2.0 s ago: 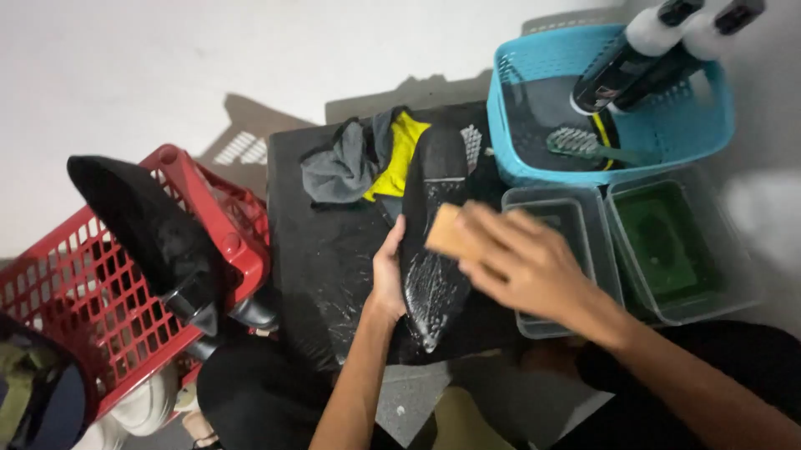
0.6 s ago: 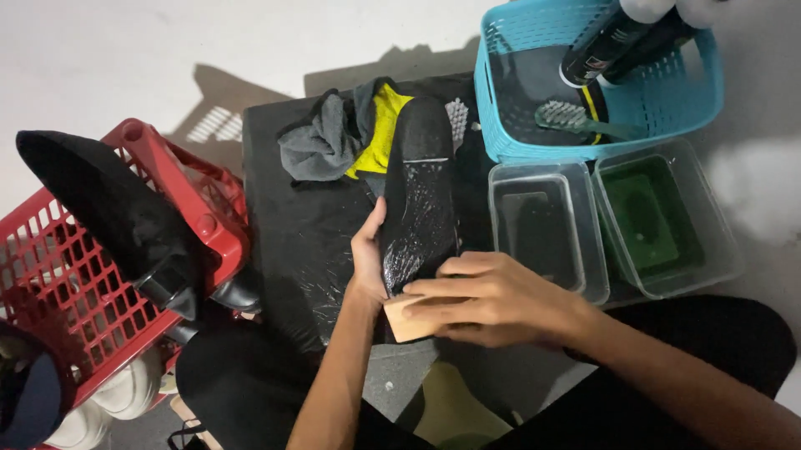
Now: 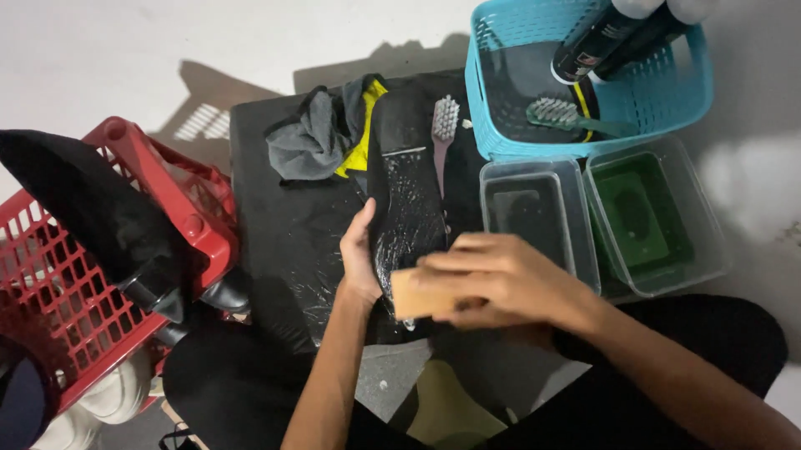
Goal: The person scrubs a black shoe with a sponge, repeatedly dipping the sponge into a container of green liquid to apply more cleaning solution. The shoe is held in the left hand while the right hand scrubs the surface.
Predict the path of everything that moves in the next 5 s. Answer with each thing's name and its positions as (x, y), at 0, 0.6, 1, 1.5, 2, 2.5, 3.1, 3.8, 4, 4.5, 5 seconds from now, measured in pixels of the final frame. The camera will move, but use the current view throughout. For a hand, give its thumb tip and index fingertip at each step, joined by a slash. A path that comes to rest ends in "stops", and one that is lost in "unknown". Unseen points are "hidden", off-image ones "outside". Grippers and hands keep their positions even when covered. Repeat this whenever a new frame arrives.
black pointed shoe: (407, 206) (407, 212) (406, 211) (416, 222) (417, 222) (415, 218) (411, 210) (410, 214) (412, 210) (416, 208) (417, 215)
wooden scrub brush: (433, 292) (433, 240) (432, 231) (444, 210) (445, 218) (449, 202) (435, 244) (441, 248) (452, 224) (446, 251) (444, 259)
left hand: (365, 197)/(399, 196) (365, 200)/(400, 199) (359, 197)/(404, 207) (361, 208)/(388, 211) (375, 210)/(403, 210) (365, 199)/(396, 198) (367, 198)/(398, 198) (373, 194)/(402, 200) (373, 196)/(405, 200) (367, 190)/(401, 194) (378, 195)/(410, 203)
right hand: (438, 316)/(425, 285) (432, 265)/(428, 235) (435, 253)/(426, 212) (447, 230)/(433, 184) (451, 242)/(437, 195) (453, 229)/(445, 184) (446, 265)/(422, 227) (439, 268)/(427, 234) (446, 247)/(442, 208) (445, 269)/(431, 243) (449, 285)/(433, 250)

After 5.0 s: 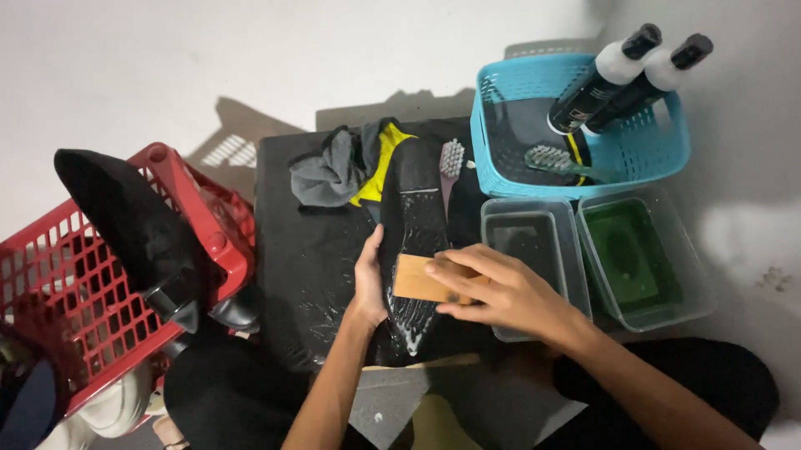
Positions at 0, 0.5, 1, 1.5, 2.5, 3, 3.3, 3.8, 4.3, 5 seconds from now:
wooden scrub brush: (436, 280) (443, 241) (436, 241) (442, 220) (435, 228) (435, 246) (425, 281) (419, 298) (437, 263) (429, 282)
left hand: (379, 221)/(409, 230) (373, 222)/(408, 227) (380, 224)/(416, 231) (384, 223)/(414, 230) (375, 211)/(414, 226) (384, 221)/(418, 236) (368, 224)/(409, 233) (373, 225)/(432, 230) (377, 225)/(408, 236) (382, 220)/(410, 229)
right hand: (440, 305)/(426, 271) (444, 270)/(438, 231) (438, 269)/(429, 231) (446, 235)/(435, 207) (437, 254)/(424, 216) (443, 271)/(428, 235) (434, 306)/(416, 273) (434, 315)/(404, 281) (443, 289)/(425, 255) (431, 303)/(413, 269)

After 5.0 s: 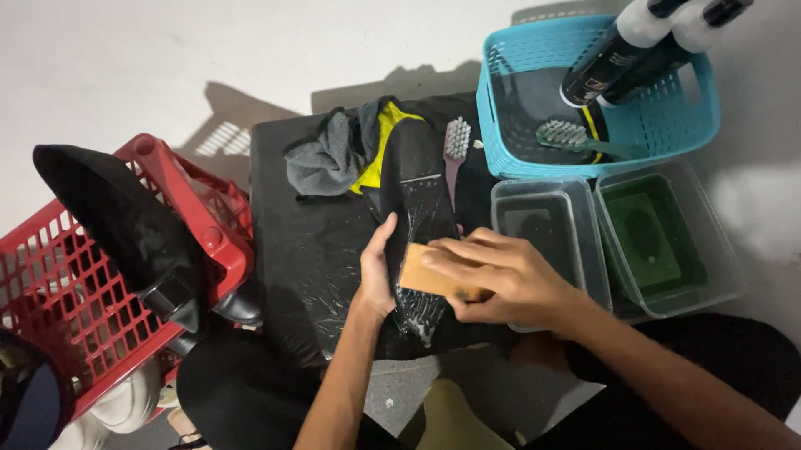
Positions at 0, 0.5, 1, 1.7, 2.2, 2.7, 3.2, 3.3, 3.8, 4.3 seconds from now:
wooden scrub brush: (443, 274) (428, 298) (441, 261) (433, 307) (446, 289) (435, 286) (438, 283) (438, 283) (439, 288) (426, 290)
left hand: (389, 206)/(419, 215) (391, 223)/(421, 228) (389, 214)/(417, 224) (391, 210)/(422, 221) (390, 212)/(426, 222) (383, 210)/(418, 217) (387, 213)/(415, 219) (384, 211)/(412, 218) (389, 212)/(420, 218) (375, 211)/(408, 221)
right hand: (445, 295)/(425, 260) (434, 315)/(423, 298) (443, 295)/(428, 255) (436, 331)/(418, 302) (449, 311)/(440, 287) (441, 310)/(437, 290) (429, 304)/(423, 275) (431, 305)/(424, 274) (433, 313)/(426, 279) (422, 314)/(410, 279)

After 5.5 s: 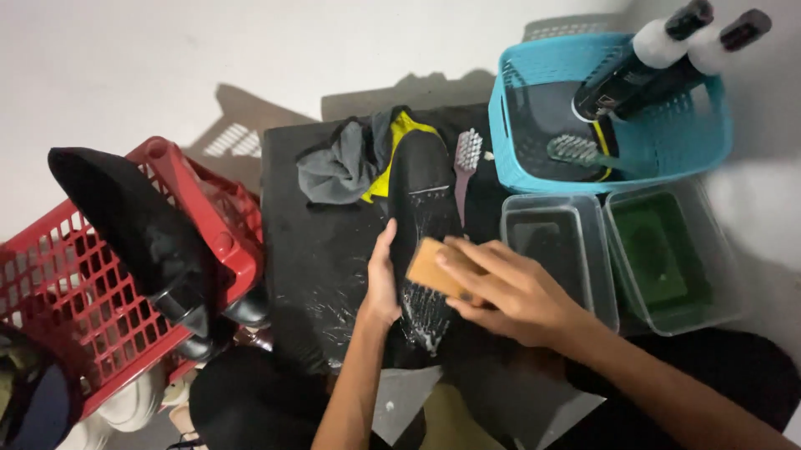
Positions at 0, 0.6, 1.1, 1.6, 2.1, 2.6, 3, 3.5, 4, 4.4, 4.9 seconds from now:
wooden scrub brush: (448, 271) (455, 246) (443, 283) (443, 282) (444, 290) (462, 261) (468, 230) (462, 291) (462, 266) (472, 315) (676, 245)
left hand: (387, 212)/(416, 222) (399, 220)/(427, 233) (397, 219)/(424, 233) (402, 234)/(427, 235) (401, 236)/(424, 238) (411, 226)/(427, 241) (405, 227)/(427, 235) (397, 227)/(424, 233) (398, 223)/(424, 232) (399, 232)/(428, 226) (401, 231)/(452, 226)
right hand: (442, 300)/(431, 259) (464, 277)/(448, 237) (464, 297)/(433, 254) (474, 298)/(436, 254) (469, 309)/(433, 268) (471, 282)/(465, 250) (475, 260)/(467, 206) (478, 312)/(448, 265) (471, 296)/(461, 250) (502, 340)/(462, 287) (670, 272)/(709, 232)

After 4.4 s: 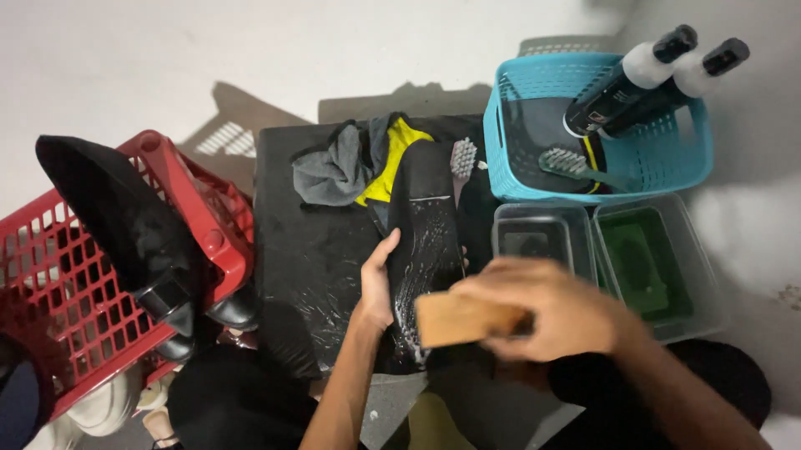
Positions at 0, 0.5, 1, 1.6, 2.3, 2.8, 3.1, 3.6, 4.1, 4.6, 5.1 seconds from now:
wooden scrub brush: (466, 318) (660, 254) (640, 254) (647, 254) (527, 225) (449, 187) (442, 187) (442, 202) (446, 180) (458, 214) (460, 202)
left hand: (394, 237)/(422, 233) (397, 236)/(447, 232) (400, 237)/(447, 233) (399, 237)/(446, 233) (395, 237)/(446, 233) (402, 258)/(405, 256) (412, 261)/(408, 246) (410, 270)/(403, 254) (418, 272)/(411, 258) (427, 273)/(407, 261) (424, 275)/(402, 261)
right hand: (494, 342)/(457, 290) (655, 280)/(691, 242) (629, 271)/(664, 255) (637, 270)/(676, 251) (537, 259)/(533, 193) (472, 219)/(445, 179) (456, 224)/(439, 189) (454, 238)/(439, 195) (443, 219)/(443, 172) (464, 250)/(457, 186) (470, 236)/(461, 190)

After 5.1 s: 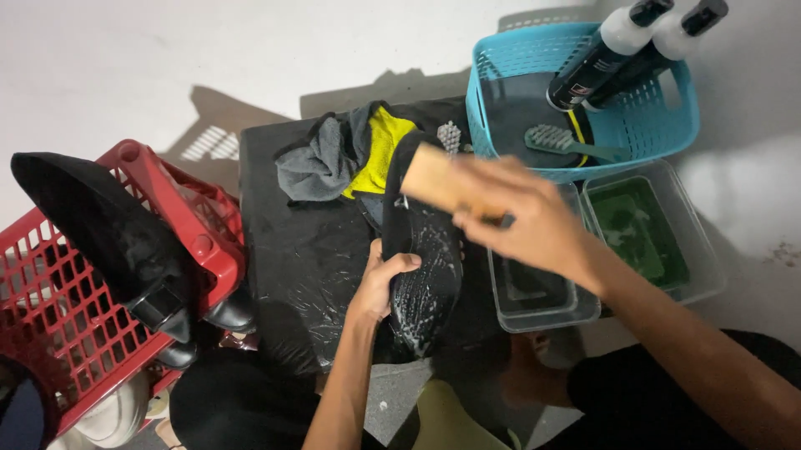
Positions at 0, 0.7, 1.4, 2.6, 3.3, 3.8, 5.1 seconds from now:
wooden scrub brush: (448, 185) (468, 165) (441, 197) (447, 167) (456, 190) (458, 179) (462, 181)
left hand: (420, 263)/(397, 250) (420, 270)/(402, 253) (427, 280)/(409, 272) (417, 272)/(394, 258) (416, 275)/(400, 253) (419, 282)/(404, 263) (427, 275)/(416, 253)
right hand: (461, 219)/(448, 172) (474, 196)/(463, 150) (460, 233)/(442, 192) (450, 195)/(451, 159) (473, 222)/(450, 171) (455, 208)/(455, 161) (459, 200)/(458, 162)

